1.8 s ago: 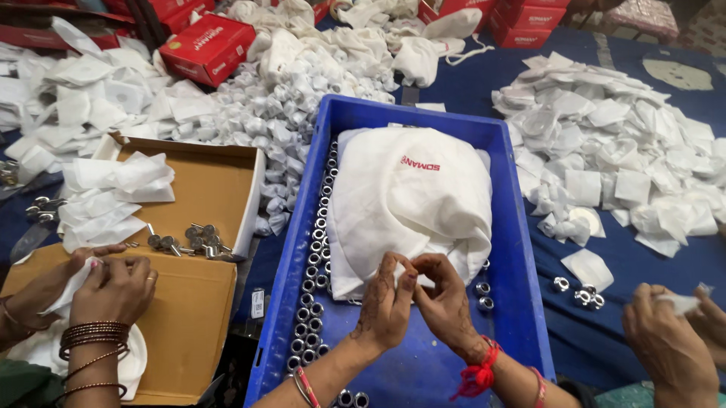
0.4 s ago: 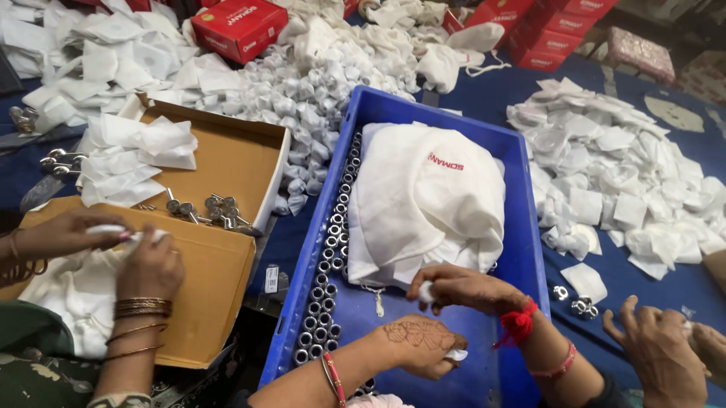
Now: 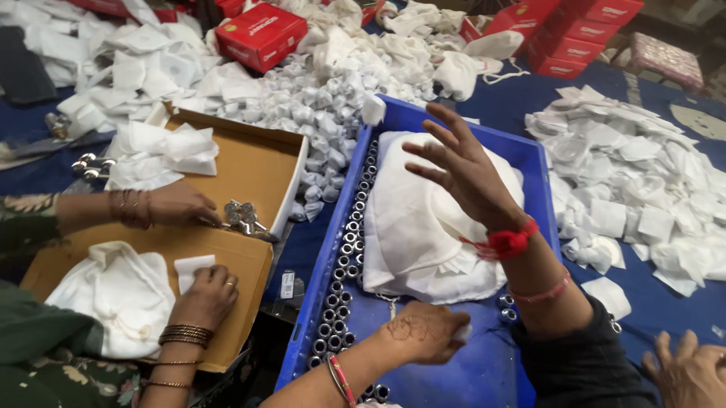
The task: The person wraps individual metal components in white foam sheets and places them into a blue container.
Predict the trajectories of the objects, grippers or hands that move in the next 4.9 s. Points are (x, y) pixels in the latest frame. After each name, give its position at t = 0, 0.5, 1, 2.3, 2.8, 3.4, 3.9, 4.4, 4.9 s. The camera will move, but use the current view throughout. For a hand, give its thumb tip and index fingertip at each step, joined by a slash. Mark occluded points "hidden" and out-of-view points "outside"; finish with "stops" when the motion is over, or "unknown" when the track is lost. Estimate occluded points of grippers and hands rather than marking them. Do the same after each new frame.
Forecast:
white foam sheet: (463, 333) (415, 270) (421, 264) (441, 255) (428, 255) (408, 229) (368, 200) (384, 206) (386, 226)
left hand: (463, 347)/(460, 327) (410, 255)/(406, 235) (407, 248)/(408, 233) (431, 248)/(418, 227) (440, 273)/(416, 271) (410, 237)/(407, 228) (384, 212)/(372, 202) (395, 216)/(383, 221) (398, 221)/(382, 225)
right hand: (428, 150)/(424, 116) (420, 289)/(423, 258) (450, 263)/(449, 257) (463, 266)/(466, 242) (447, 283)/(456, 236) (450, 259)/(454, 225) (356, 321)/(343, 303) (349, 302)/(350, 281) (436, 274)/(423, 268)

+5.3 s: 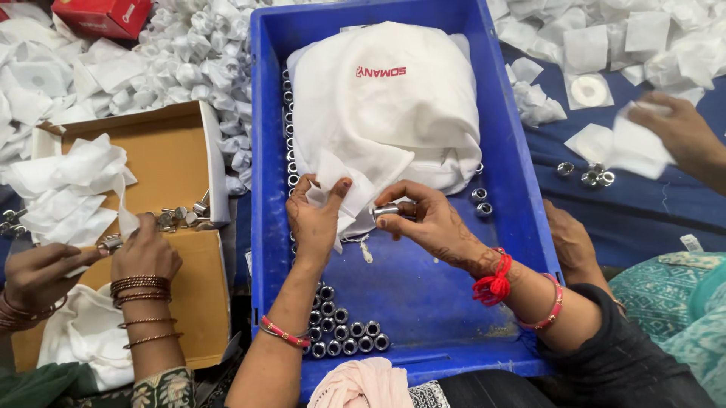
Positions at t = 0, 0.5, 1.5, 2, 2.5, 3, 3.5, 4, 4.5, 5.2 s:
white foam sheet: (343, 189) (341, 197) (373, 218) (403, 216) (370, 221) (382, 217) (370, 219) (366, 223) (380, 225) (304, 76)
left hand: (351, 182)/(334, 184) (357, 188)/(349, 190) (409, 232)/(387, 183) (374, 238)/(376, 175) (359, 198)/(370, 196) (377, 211)/(382, 200) (377, 211)/(386, 196) (370, 214)/(381, 197) (388, 221)/(390, 189) (359, 215)/(343, 201)
right hand: (382, 224)/(378, 206) (392, 205)/(382, 193) (385, 221)/(390, 199) (406, 205)/(424, 201) (391, 250)/(367, 214) (389, 216)/(389, 205) (389, 224)/(377, 211) (391, 231)/(380, 218) (386, 226)/(381, 206) (308, 98)/(282, 70)

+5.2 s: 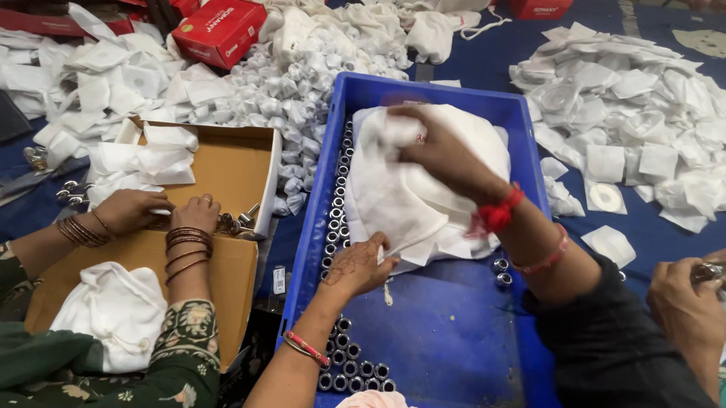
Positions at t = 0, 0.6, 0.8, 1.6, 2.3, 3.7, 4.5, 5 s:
white foam sheet: hidden (395, 242) (416, 248) (437, 249) (349, 210) (383, 240) (414, 238) (430, 245)
left hand: (398, 259)/(385, 244) (391, 238)/(393, 198) (400, 234)/(392, 190) (408, 236)/(421, 228) (361, 203)/(353, 205) (384, 219)/(376, 230) (438, 267)/(417, 224) (434, 266)/(406, 208)
right hand: (398, 148)/(383, 123) (404, 258)/(412, 225) (426, 248)/(432, 228) (464, 236)/(450, 220) (367, 306)/(357, 294) (419, 268)/(416, 257) (436, 251)/(441, 236) (438, 251)/(452, 248)

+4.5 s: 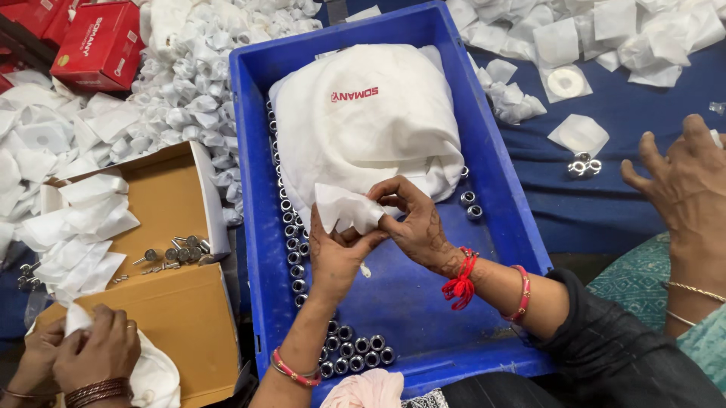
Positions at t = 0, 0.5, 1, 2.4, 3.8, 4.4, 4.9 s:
white foam sheet: (346, 210) (364, 212) (371, 235) (340, 228) (361, 231) hidden hidden
left hand: (382, 231)/(346, 193) (372, 235)/(325, 181) (360, 227)/(364, 205) (324, 222)/(330, 217) (345, 220)/(340, 215) (434, 296)/(430, 284) (417, 304)/(412, 276)
right hand: (374, 215)/(374, 197) (374, 215)/(390, 206) (370, 229)/(388, 224) (361, 252)/(346, 230) (371, 230)/(353, 229) (248, 109)/(234, 60) (397, 215)/(395, 202)

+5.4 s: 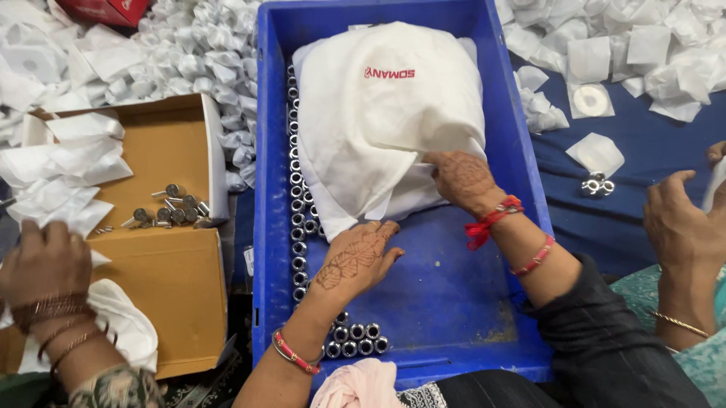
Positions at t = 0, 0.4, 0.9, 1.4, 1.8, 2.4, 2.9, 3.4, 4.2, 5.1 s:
white foam sheet: hidden (410, 211) (405, 171) (395, 177) (399, 220) (350, 204) (356, 206) (243, 194) (287, 180) (331, 200)
white foam sheet: hidden hidden (282, 207) (311, 216) (371, 238) hidden hidden hidden hidden hidden
chrome metal nut: hidden hidden hidden hidden hidden hidden hidden hidden (356, 243) (377, 218)
left hand: (402, 252)/(396, 228) (411, 229)/(394, 189) (307, 195)/(307, 179) (323, 186)/(329, 188) (402, 247)/(389, 203) (378, 211)/(371, 201) (352, 201)/(355, 192) (232, 185)/(251, 182) (283, 170)/(288, 166) (329, 193)/(330, 191)
right hand: (434, 173)/(425, 162) (428, 214)/(417, 195) (420, 173)/(415, 166) (403, 185)/(396, 192) (394, 236)/(389, 208) (379, 221)/(374, 167) (401, 193)/(390, 173) (350, 292)/(342, 283) (363, 257)/(356, 230) (387, 218)/(394, 207)

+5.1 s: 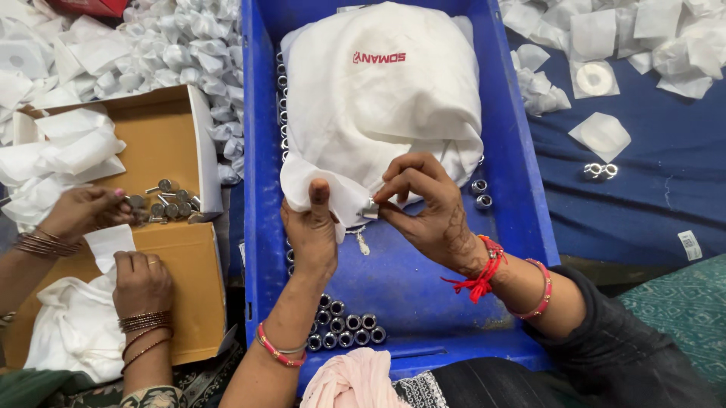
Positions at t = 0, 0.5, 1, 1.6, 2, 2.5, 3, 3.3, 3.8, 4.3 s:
white foam sheet: (323, 190) (373, 214) (374, 218) (360, 213) (337, 211) (335, 208) (360, 222) (362, 217) hidden hidden
white foam sheet: hidden hidden hidden hidden hidden hidden hidden (321, 198) (250, 192) (349, 196)
left hand: (320, 184)/(323, 181) (408, 228)/(376, 197) (369, 221)/(356, 193) (345, 204)/(348, 191) (321, 207)/(326, 192) (326, 201)/(332, 193) (375, 215)/(373, 204) (332, 210)/(303, 172) (238, 175)/(250, 153) (352, 189)/(347, 171)
right hand: (380, 208)/(386, 197) (379, 211)/(387, 179) (379, 215)/(409, 210) (369, 237)/(354, 198) (364, 230)/(348, 206) (373, 223)/(359, 202) (373, 223)/(372, 201) (374, 220)/(350, 210) (302, 113)/(282, 43) (372, 208)/(370, 169)

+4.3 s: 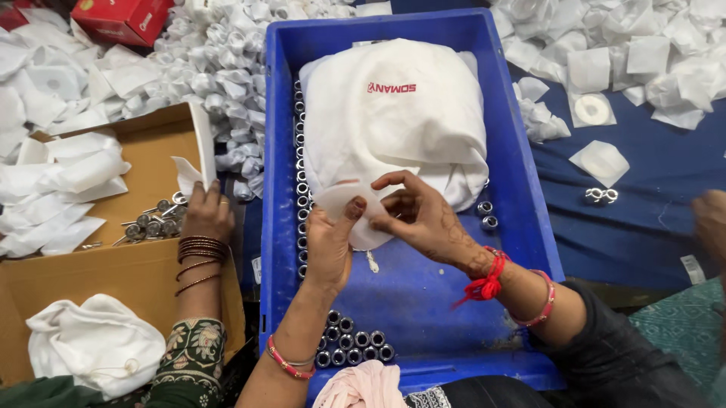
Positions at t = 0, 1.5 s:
white foam sheet: (354, 213) (369, 212)
left hand: (357, 206)/(353, 189) (367, 217)/(346, 213)
right hand: (376, 225)/(375, 188) (386, 226)/(381, 209)

